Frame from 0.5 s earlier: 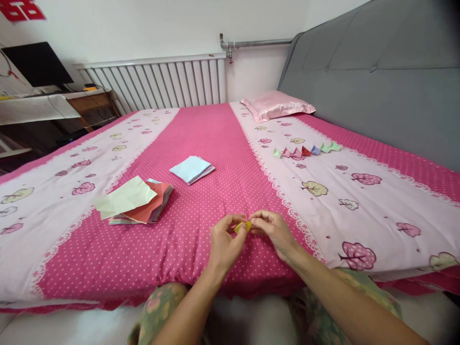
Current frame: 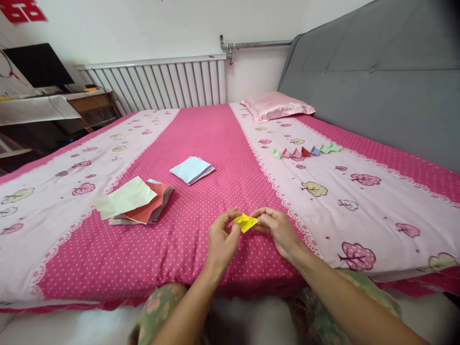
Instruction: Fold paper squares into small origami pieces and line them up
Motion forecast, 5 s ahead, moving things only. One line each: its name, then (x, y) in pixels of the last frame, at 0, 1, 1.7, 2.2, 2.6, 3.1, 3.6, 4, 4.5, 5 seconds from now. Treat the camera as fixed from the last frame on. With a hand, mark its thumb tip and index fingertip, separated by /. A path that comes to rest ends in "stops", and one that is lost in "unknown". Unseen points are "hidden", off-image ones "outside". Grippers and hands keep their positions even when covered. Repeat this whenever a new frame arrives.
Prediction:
left hand: (238, 224)/(243, 216) (238, 226)/(245, 215) (243, 226)/(250, 217) (244, 221)/(237, 214) (242, 221)/(235, 213) (240, 222)/(233, 215) (241, 224)/(231, 222) (236, 224)/(238, 224) (236, 223)/(237, 225) (237, 221)/(242, 218)
right hand: (257, 217)/(254, 216) (252, 226)/(247, 220) (249, 226)/(248, 221) (245, 225)/(248, 221) (245, 227)/(242, 218) (247, 227)/(237, 222) (246, 228)/(241, 224) stops

